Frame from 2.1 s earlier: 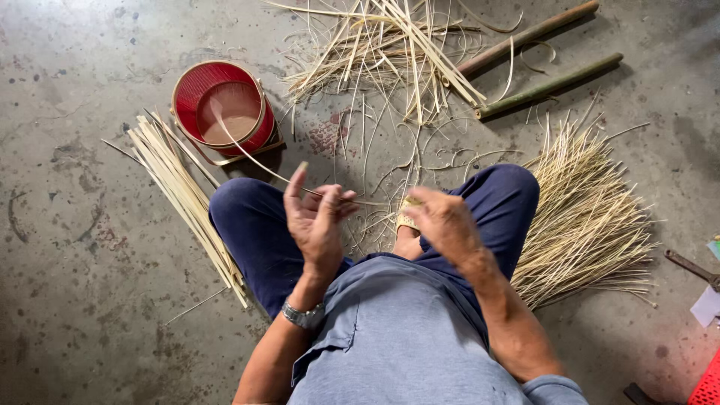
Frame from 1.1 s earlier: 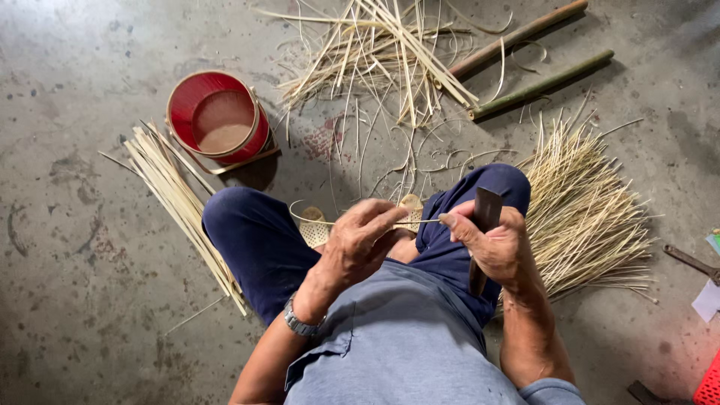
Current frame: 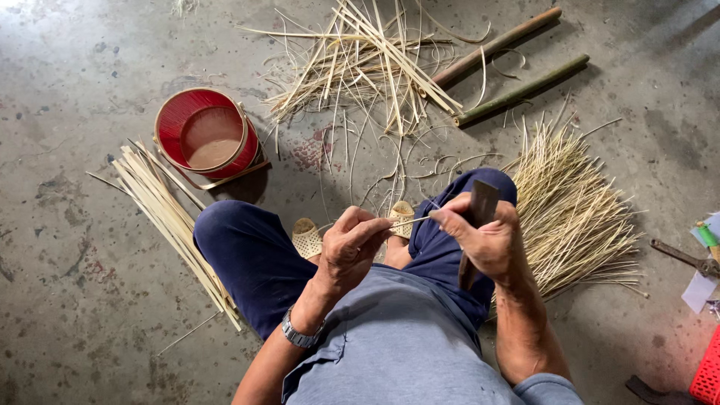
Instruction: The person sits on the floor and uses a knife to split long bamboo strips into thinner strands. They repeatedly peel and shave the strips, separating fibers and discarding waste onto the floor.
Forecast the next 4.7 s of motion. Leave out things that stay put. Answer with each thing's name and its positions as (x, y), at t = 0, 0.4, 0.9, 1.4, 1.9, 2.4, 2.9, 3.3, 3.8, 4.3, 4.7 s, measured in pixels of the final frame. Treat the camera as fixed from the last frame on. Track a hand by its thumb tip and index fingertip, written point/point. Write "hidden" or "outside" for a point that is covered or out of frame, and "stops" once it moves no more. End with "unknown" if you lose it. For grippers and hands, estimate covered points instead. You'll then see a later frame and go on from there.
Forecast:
knife with wooden handle: (476, 228) (462, 221) (423, 292) (418, 291) (419, 294) (420, 294) (420, 292) (420, 297) (413, 298) (409, 297) (409, 264)
thin pale bamboo strip: (377, 231) (369, 253) (382, 269) (382, 270) (382, 272) (384, 272) (383, 270) (383, 275) (376, 280) (378, 290) (358, 257)
left hand: (393, 235)/(391, 218) (404, 258)/(402, 240) (400, 288)/(398, 269) (400, 289)/(397, 270) (400, 292)/(397, 273) (398, 289)/(396, 272) (398, 289)/(397, 270) (399, 295)/(399, 273) (399, 296)/(393, 282) (397, 300)/(394, 285) (388, 269)/(378, 246)
right hand: (442, 221)/(441, 219) (462, 228)/(447, 217) (425, 301)/(411, 276) (423, 304)/(404, 274) (425, 301)/(404, 277) (427, 303)/(406, 278) (427, 300)/(404, 275) (429, 303)/(412, 282) (433, 306)/(419, 290) (422, 304)/(428, 299) (416, 281)/(402, 253)

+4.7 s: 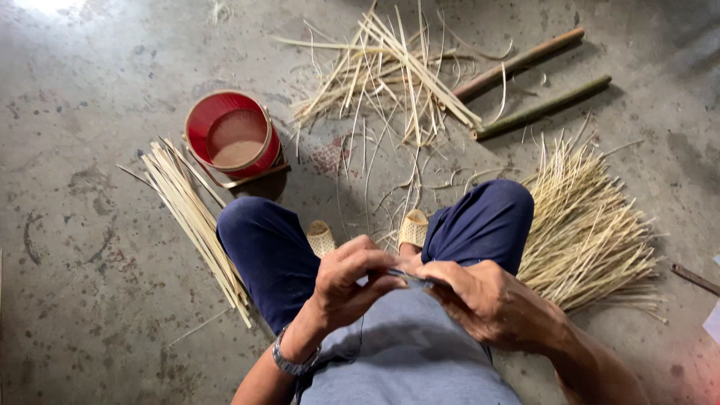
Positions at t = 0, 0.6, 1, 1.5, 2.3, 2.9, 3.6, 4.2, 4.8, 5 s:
knife with wooden handle: (428, 283) (442, 280) (447, 272) (441, 276) (439, 270) (442, 278) (451, 295) (450, 288) (460, 283) (452, 283)
thin pale bamboo strip: (377, 272) (374, 272) (378, 265) (391, 264) (403, 260) (410, 269) (443, 288) (450, 287) (446, 279) (444, 280)
left hand: (407, 287)/(398, 263) (412, 285)/(393, 252) (407, 277)/(402, 252) (415, 276)/(415, 255) (412, 271)/(413, 253) (412, 279)/(411, 255) (413, 292)/(410, 274) (405, 292)/(403, 276) (392, 281)/(390, 268) (399, 285)/(396, 274)
right hand: (434, 301)/(422, 272) (428, 294)/(408, 262) (436, 290)/(421, 257) (429, 291)/(422, 281) (432, 287)/(416, 264) (431, 294)/(433, 282) (439, 301)/(433, 284) (436, 300)/(431, 288) (448, 296)/(445, 285) (437, 294)/(434, 285)

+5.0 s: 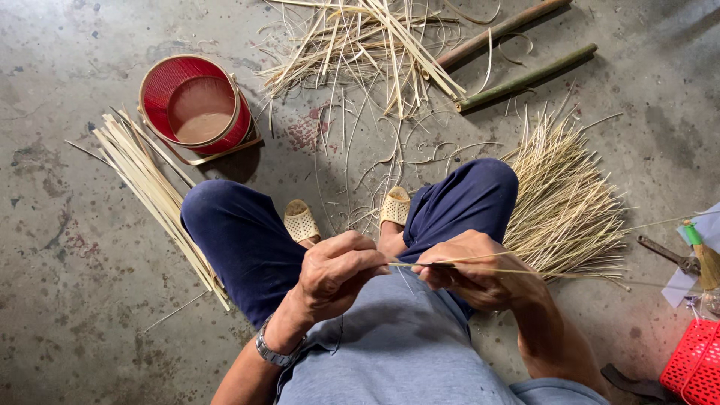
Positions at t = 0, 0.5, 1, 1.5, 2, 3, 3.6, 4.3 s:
knife with wooden handle: (441, 267) (436, 255) (427, 261) (420, 254) (432, 252) (381, 243) (389, 233) (407, 225)
thin pale bamboo strip: (433, 264) (425, 252) (423, 259) (429, 244) (429, 224) (343, 201) (331, 202) (319, 204)
left hand: (386, 271)/(383, 260) (379, 260)/(376, 246) (391, 267)/(391, 257) (391, 258)/(386, 243) (377, 238)/(377, 227) (315, 206)/(308, 208) (304, 199)/(301, 195) (256, 199)/(261, 194)
right hand: (426, 278)/(423, 269) (425, 271)/(416, 260) (411, 272)/(412, 268) (410, 264)/(397, 254) (407, 237)/(392, 231) (336, 201)/(322, 203) (347, 189)/(332, 188) (374, 182)/(360, 182)

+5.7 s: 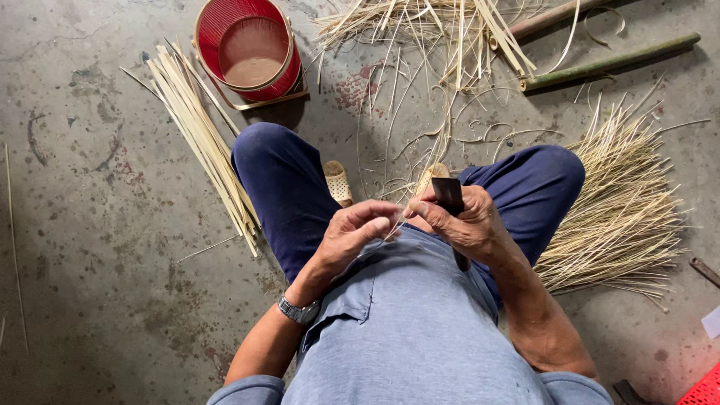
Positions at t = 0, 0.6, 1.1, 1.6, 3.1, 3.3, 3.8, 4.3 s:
knife with wooden handle: (452, 214) (455, 216) (448, 213) (440, 199) (469, 210) (569, 200) (562, 279) (556, 285)
thin pale bamboo strip: (396, 225) (363, 178) (395, 204) (361, 165) (444, 191) (589, 126) hidden hidden
left hand: (386, 221)/(397, 210) (367, 197)/(374, 199) (388, 199)/(398, 196) (368, 183)/(379, 185) (428, 216)/(437, 197) (403, 208)/(410, 177) (242, 191)/(241, 177) unknown
right hand: (420, 209)/(412, 211) (422, 214)/(412, 213) (416, 206)/(407, 192) (407, 202)/(400, 200) (438, 172)/(436, 171) (561, 152)/(563, 155) (574, 223)/(574, 236) (588, 235)/(562, 225)

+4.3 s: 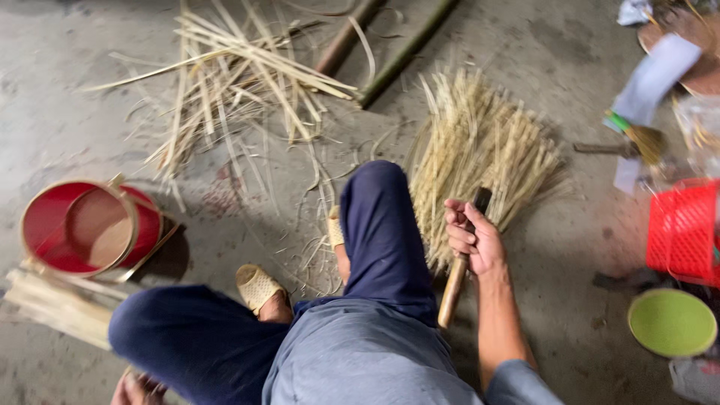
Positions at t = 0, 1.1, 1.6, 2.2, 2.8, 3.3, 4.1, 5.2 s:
knife with wooden handle: (464, 256) (348, 265) (349, 269) (348, 258) (339, 283) (392, 287) (357, 346) (354, 350)
green-backed bamboo strip: hidden (122, 297) (127, 295) (67, 304) (126, 248) (270, 294) (236, 332) (246, 331)
right hand: (463, 200)/(441, 202) (314, 258)/(311, 265) (319, 266)/(316, 274) (317, 249)/(313, 245) (299, 275)/(299, 269) (375, 274)/(357, 268) (363, 354)/(339, 344) (370, 353)/(337, 346)

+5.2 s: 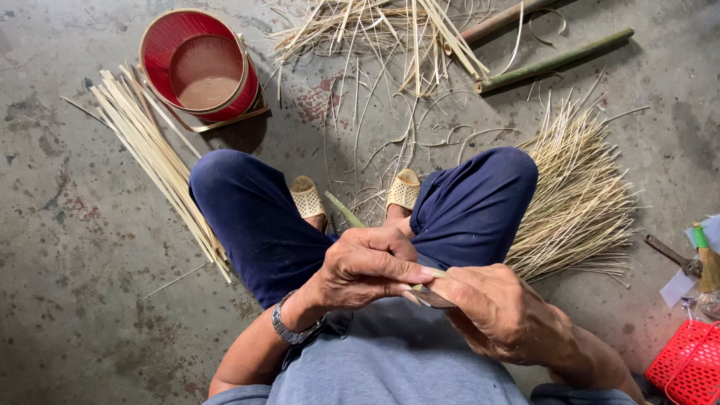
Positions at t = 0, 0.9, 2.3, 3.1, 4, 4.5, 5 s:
knife with wooden handle: (434, 297) (434, 327) (500, 256) (513, 237) (485, 192) (472, 206) (472, 179)
green-backed bamboo strip: (371, 234) (369, 243) (422, 195) (440, 175) (436, 147) (463, 133) (466, 106)
left hand: (413, 300)/(428, 273) (419, 318)/(436, 298) (406, 204)/(411, 179) (435, 181)/(434, 174) (388, 176)/(383, 176) (412, 171)/(405, 172) (392, 184)/(384, 186)
right hand: (441, 307)/(429, 285) (443, 333)/(439, 315) (490, 208)/(467, 204) (507, 187)/(482, 197) (468, 143)/(455, 157) (446, 155)/(437, 170) (443, 133)/(440, 153)

